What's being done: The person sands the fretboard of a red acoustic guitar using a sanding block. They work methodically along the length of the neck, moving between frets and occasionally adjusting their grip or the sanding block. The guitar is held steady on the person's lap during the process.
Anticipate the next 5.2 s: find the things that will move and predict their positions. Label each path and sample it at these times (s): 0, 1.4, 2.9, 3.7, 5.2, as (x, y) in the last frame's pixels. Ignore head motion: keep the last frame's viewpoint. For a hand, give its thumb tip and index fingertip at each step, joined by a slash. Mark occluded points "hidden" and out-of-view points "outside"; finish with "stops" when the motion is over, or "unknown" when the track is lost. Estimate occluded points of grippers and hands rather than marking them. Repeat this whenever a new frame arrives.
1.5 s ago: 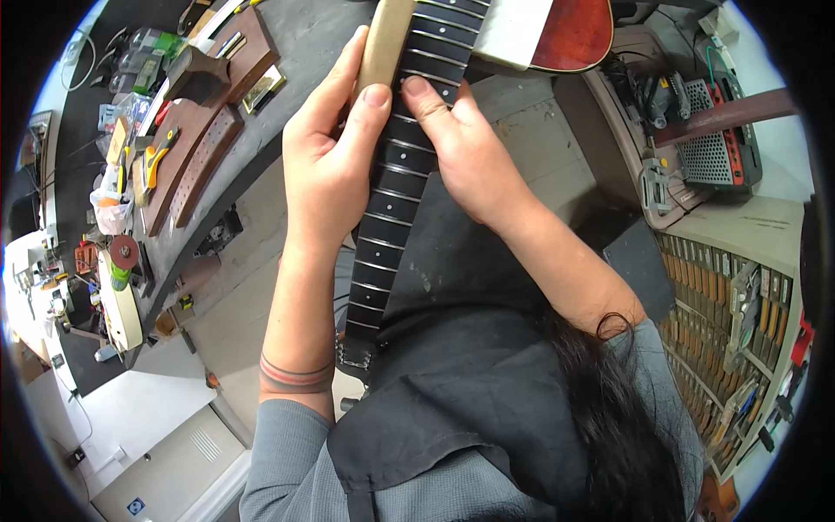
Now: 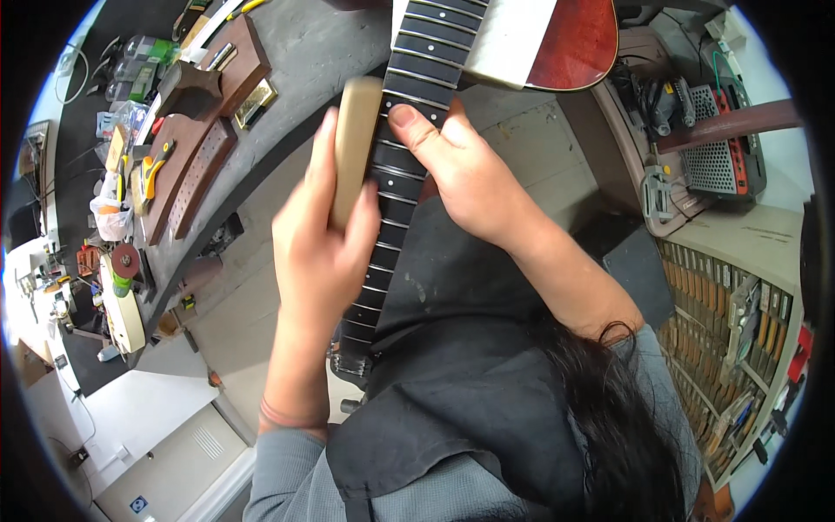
wooden sanding block: (351, 159) (340, 259) (342, 273) (353, 56) outside
red acoustic guitar: (425, 65) (431, 67) (436, 71) (429, 46) (439, 45)
left hand: (363, 190)/(330, 115) (357, 261)/(325, 201) (357, 284)/(324, 231) (370, 91)/(336, 31) outside
right hand: (399, 109)/(392, 100) (407, 107)/(394, 110) (416, 103)/(400, 116) (504, 20)/(507, 30) outside

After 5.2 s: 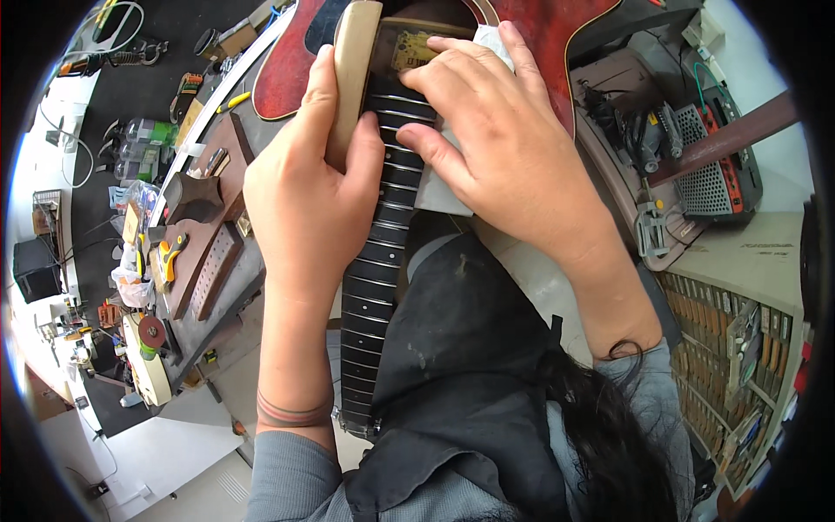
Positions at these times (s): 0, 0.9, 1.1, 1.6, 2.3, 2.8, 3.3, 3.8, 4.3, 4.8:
wooden sanding block: (351, 94) (333, 152) (315, 149) (323, 163) (330, 161) (341, 139) (336, 154) (346, 94) (331, 183) (344, 96)
red acoustic guitar: (398, 176) (385, 177) (377, 174) (398, 177) (399, 180) (395, 184) (382, 190) stops
left hand: (369, 117)/(331, 53) (347, 179)/(312, 115) (329, 175)/(293, 119) (323, 157)/(313, 106) (338, 169)/(330, 124) (356, 175)/(324, 118) (354, 185)/(322, 107) (355, 153)/(326, 78) (347, 205)/(316, 124) (350, 152)/(324, 75)
right hand: (408, 129)/(412, 75) outside outside outside outside outside outside outside stops

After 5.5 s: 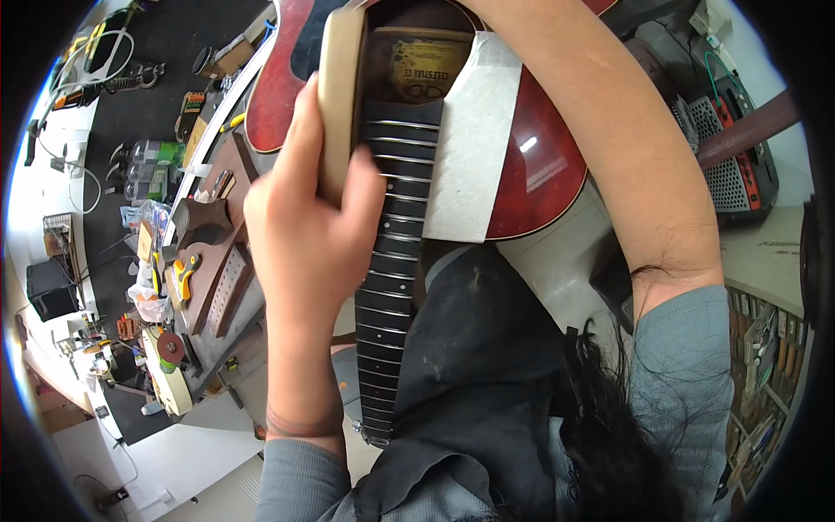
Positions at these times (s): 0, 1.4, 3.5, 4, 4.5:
wooden sanding block: (339, 115) (346, 296) (337, 136) (331, 153) (341, 127)
left hand: (354, 177)/(315, 98) (359, 338)/(317, 278) (351, 206)/(303, 133) stops

